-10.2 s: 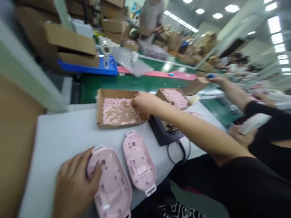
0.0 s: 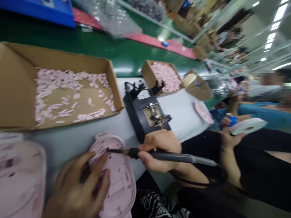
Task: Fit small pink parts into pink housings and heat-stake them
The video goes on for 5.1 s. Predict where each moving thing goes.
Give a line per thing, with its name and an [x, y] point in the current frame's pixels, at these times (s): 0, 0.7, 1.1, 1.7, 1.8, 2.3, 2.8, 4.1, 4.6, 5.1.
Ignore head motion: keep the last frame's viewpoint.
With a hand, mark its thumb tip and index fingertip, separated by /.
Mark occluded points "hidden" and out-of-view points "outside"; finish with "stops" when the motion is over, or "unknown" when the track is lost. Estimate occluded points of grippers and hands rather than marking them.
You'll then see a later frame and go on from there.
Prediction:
pink oval plastic housing: [19, 180] [19, 180] [19, 180] [19, 180] [19, 180] [19, 180] [19, 180] hidden hidden outside
pink oval plastic housing: hidden [113, 178] [114, 178] [113, 178] [113, 178] [113, 178] [114, 178] [117, 171] stops
soldering iron: [161, 156] [156, 160] [154, 161] [154, 160] [154, 160] [154, 161] [154, 160] [153, 141] [139, 149] [89, 178]
right hand: [138, 156]/[143, 154] [136, 158]/[139, 161] [133, 162]/[137, 161] [136, 157]/[138, 160] [136, 157]/[139, 160] [136, 158]/[138, 160] [135, 156]/[138, 159] [144, 156]/[143, 139] [109, 175]/[118, 149] [55, 177]/[63, 179]

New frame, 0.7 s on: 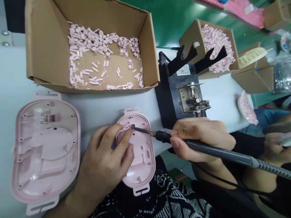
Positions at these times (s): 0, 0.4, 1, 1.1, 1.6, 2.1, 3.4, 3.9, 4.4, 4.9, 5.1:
pink oval plastic housing: [46, 151] [46, 151] [46, 151] [46, 151] [46, 151] [46, 151] hidden hidden [49, 170] [50, 174] [50, 173]
pink oval plastic housing: [136, 151] [137, 152] [137, 152] [137, 152] [137, 152] [137, 152] [140, 147] stops
soldering iron: [200, 147] [198, 147] [196, 146] [196, 146] [196, 147] [196, 146] [197, 124] [182, 130] [127, 147] [107, 153] [109, 151]
small pink button part: [45, 117] [45, 117] [45, 117] [45, 117] [45, 117] [45, 117] hidden hidden hidden [57, 132] [56, 132]
right hand: [168, 139]/[174, 143] [164, 142]/[172, 142] [168, 138]/[173, 141] [168, 138]/[174, 141] [167, 139]/[173, 142] [167, 137]/[173, 140] [194, 139]/[178, 120] [149, 149]/[154, 124] [91, 137]/[98, 141] [92, 140]/[87, 148] [95, 139]/[91, 146]

